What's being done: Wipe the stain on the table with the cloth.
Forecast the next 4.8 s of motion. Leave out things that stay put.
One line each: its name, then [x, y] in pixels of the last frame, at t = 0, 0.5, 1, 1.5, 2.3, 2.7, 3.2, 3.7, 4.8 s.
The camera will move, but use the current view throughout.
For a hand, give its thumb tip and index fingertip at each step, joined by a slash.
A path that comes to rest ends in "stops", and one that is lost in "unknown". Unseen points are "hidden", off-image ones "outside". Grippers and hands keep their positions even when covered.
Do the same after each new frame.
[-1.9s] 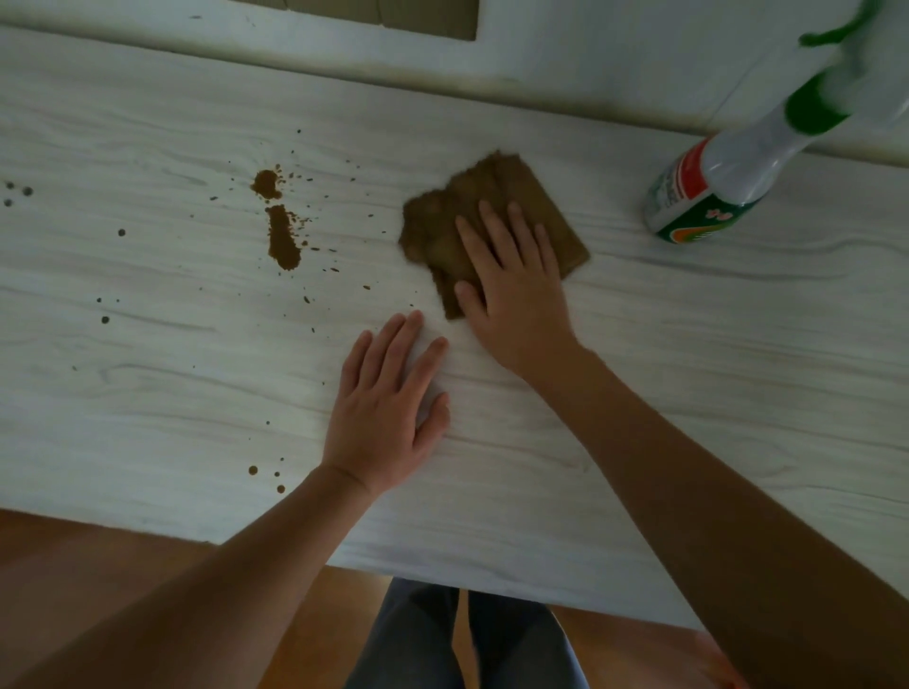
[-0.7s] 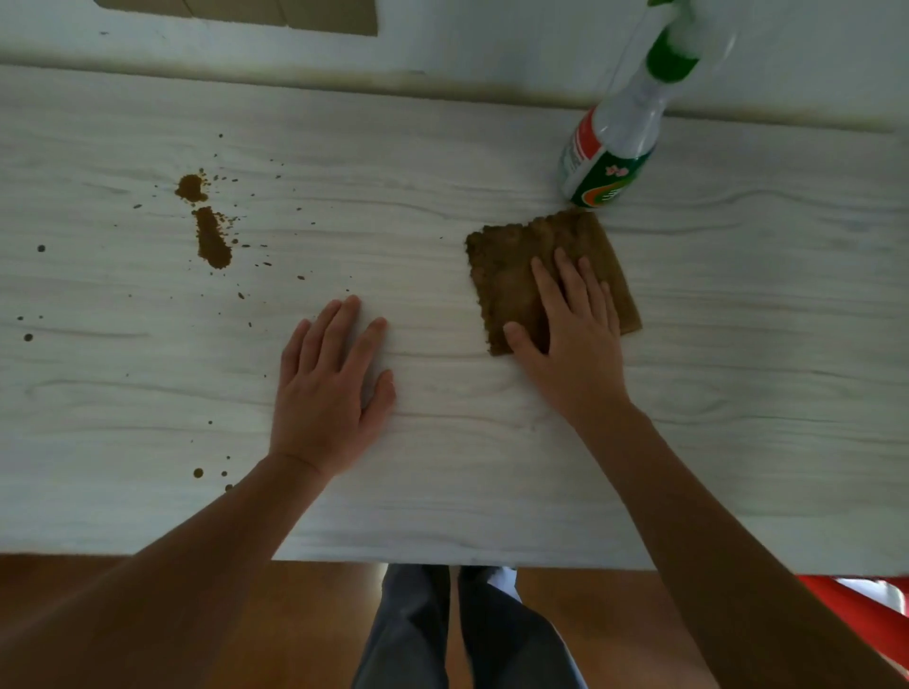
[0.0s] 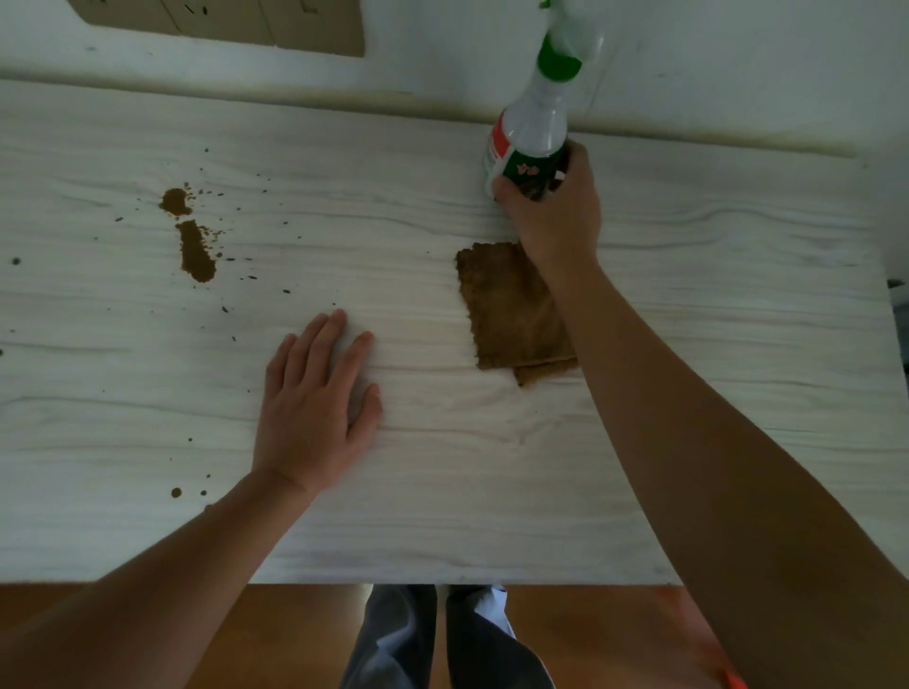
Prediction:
brown cloth: [523, 310] [541, 302] [535, 201] [507, 284] [536, 208] [495, 429] [439, 461] [354, 408] [306, 232]
white spray bottle with green cap: [535, 128] [405, 117] stops
left hand: [370, 382]/[357, 330] [369, 381]/[358, 329] [367, 382]/[357, 330] [369, 383]/[359, 331] [371, 381]/[358, 329] [371, 384]/[361, 332] [184, 412]/[190, 365] [60, 392]/[60, 343] [66, 390]/[62, 339]
right hand: [493, 180]/[546, 150] [506, 305]/[518, 256] [509, 214]/[530, 171] [474, 317]/[489, 263] [503, 233]/[523, 179] [451, 452]/[493, 392] [385, 483]/[429, 423] [308, 435]/[325, 371] [253, 241]/[294, 194]

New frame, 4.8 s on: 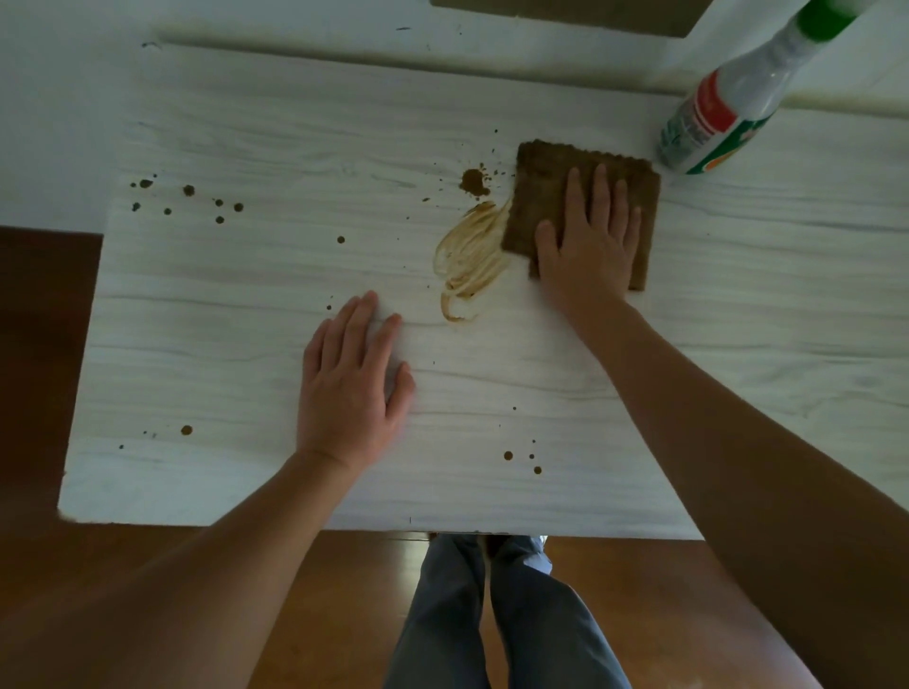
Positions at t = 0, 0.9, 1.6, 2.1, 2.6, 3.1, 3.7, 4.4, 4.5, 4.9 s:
brown cloth: [582, 213] [497, 150] [462, 145] [524, 139] [396, 148] [595, 226] [714, 261] [625, 366] [637, 313] [621, 294]
right hand: [548, 222]/[581, 176] [459, 170]/[480, 119] [420, 165]/[434, 115] [495, 154]/[519, 104] [368, 176]/[373, 119] [567, 247]/[585, 192] [680, 266]/[721, 224] [588, 384]/[614, 323] [603, 331]/[631, 273] [583, 308]/[617, 257]

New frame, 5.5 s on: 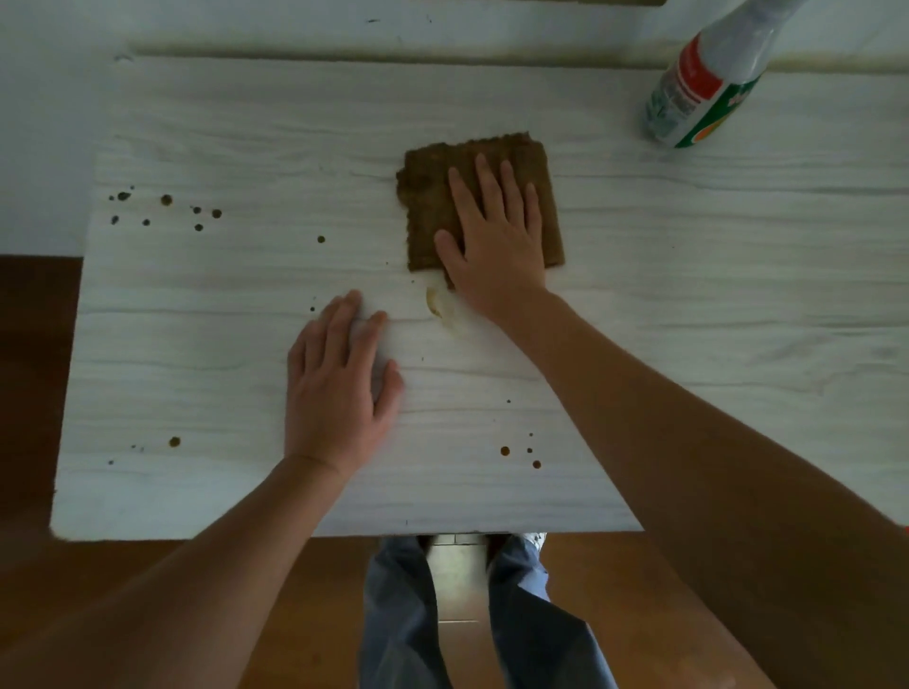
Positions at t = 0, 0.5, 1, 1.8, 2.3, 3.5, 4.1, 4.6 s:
brown cloth: [480, 205] [534, 373] [535, 393] [507, 345] [494, 306] [364, 228] [337, 241] [337, 252]
left hand: [387, 360]/[372, 315] [387, 364]/[374, 319] [385, 362]/[374, 318] [385, 362]/[373, 316] [381, 363]/[370, 315] [236, 357]/[220, 308] stops
right hand: [445, 234]/[463, 174] [496, 395]/[524, 334] [495, 408]/[528, 348] [472, 363]/[499, 301] [459, 328]/[478, 264] [328, 254]/[335, 193] [307, 274]/[308, 208] [307, 285]/[310, 219]

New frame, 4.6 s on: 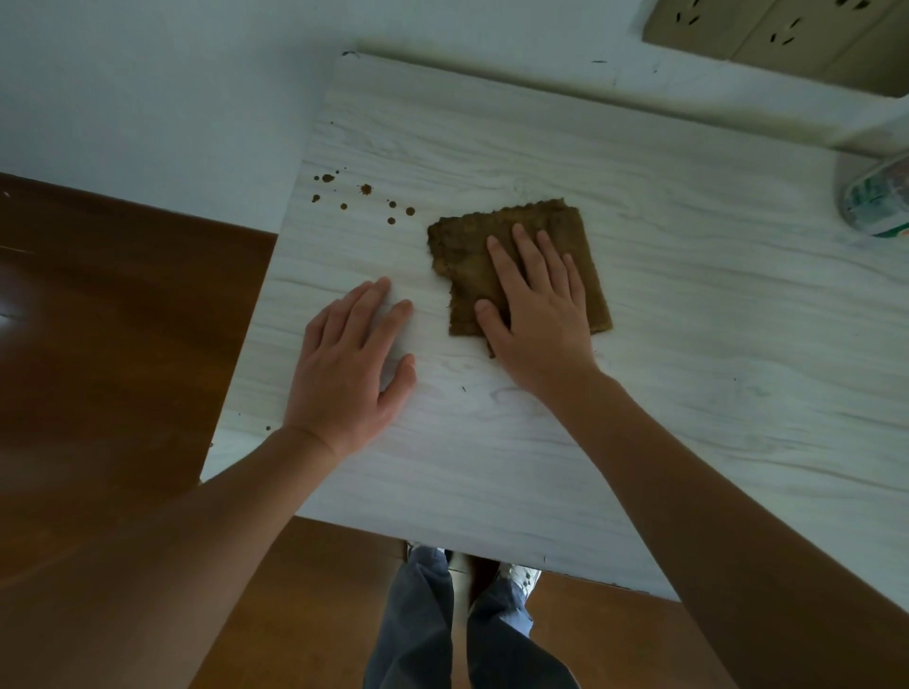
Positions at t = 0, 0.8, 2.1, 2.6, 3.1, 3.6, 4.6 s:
brown cloth: [521, 271] [522, 252] [482, 277] [446, 267] [442, 147] [422, 132] [389, 103]
left hand: [406, 353]/[397, 301] [404, 352]/[397, 300] [327, 309]/[332, 265] stops
right hand: [484, 297]/[501, 234] [484, 274]/[502, 213] [444, 290]/[476, 236] [406, 294]/[428, 235] [401, 160]/[431, 109] [382, 153]/[408, 98] [353, 124]/[374, 70]

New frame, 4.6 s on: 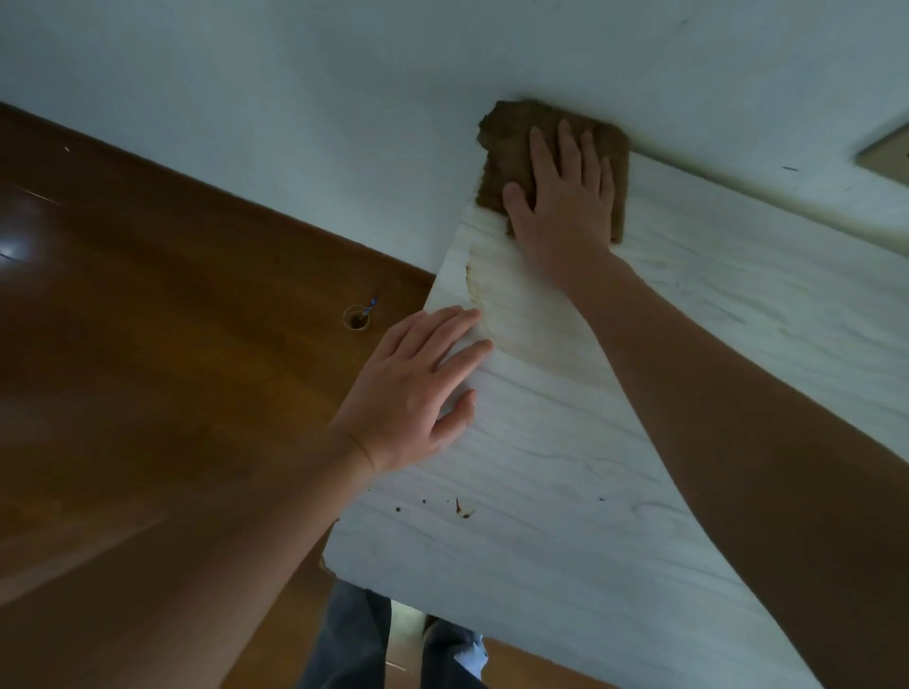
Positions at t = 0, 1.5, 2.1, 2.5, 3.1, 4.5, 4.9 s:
brown cloth: [554, 170] [502, 498] [475, 563] [454, 491] [700, 551] [849, 583] [725, 619]
left hand: [471, 386]/[478, 341] [365, 471]/[378, 421] [356, 493]/[371, 437] [353, 490]/[367, 429] [478, 493]/[485, 425] [580, 484]/[589, 425] [583, 487]/[590, 430]
right hand: [514, 187]/[543, 133] [459, 532]/[488, 461] [430, 603]/[458, 529] [402, 499]/[452, 442] [649, 550]/[708, 506] [802, 584]/[858, 540] [666, 615]/[727, 576]

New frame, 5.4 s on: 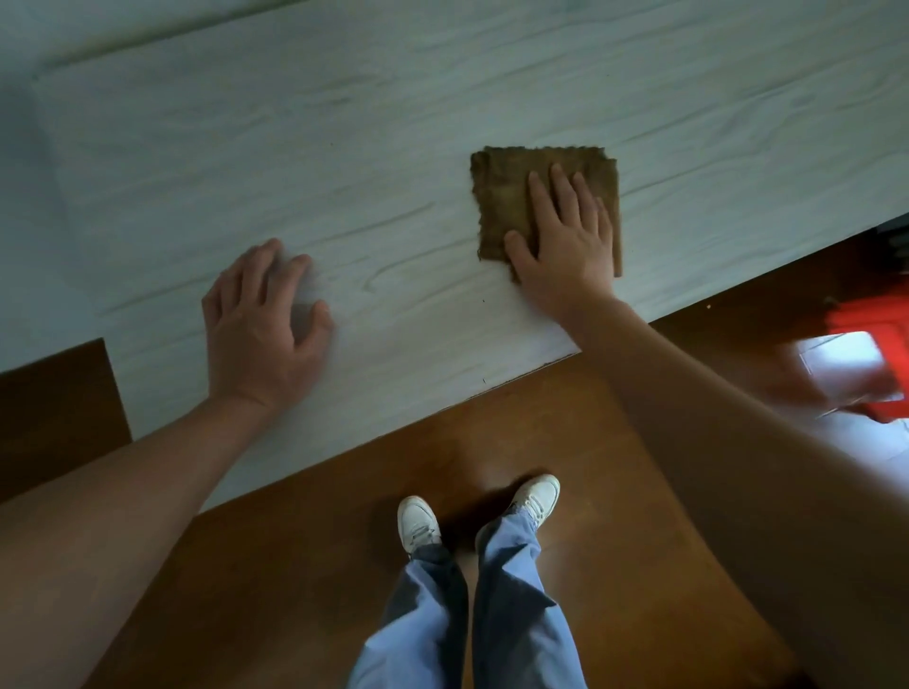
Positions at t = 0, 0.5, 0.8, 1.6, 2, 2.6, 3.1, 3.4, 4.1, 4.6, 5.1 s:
brown cloth: [548, 210] [511, 254] [494, 138] [535, 259] [502, 306] [199, 420] [269, 352] [262, 358] [334, 130] [218, 70] [104, 99]
left hand: [315, 303]/[297, 262] [315, 303]/[296, 262] [314, 302]/[294, 261] [317, 304]/[296, 264] [317, 308]/[296, 268] [96, 390]/[87, 356] [121, 375]/[112, 345] [147, 321]/[126, 293] [196, 264]/[177, 236] stops
right hand: [515, 230]/[542, 175] [488, 290]/[492, 226] [455, 161]/[482, 108] [512, 292]/[519, 232] [470, 334]/[484, 275] [170, 482]/[147, 423] [246, 396]/[244, 323] [245, 405]/[233, 333] [305, 157]/[315, 95] [177, 90]/[187, 44] [85, 142]/[57, 94]

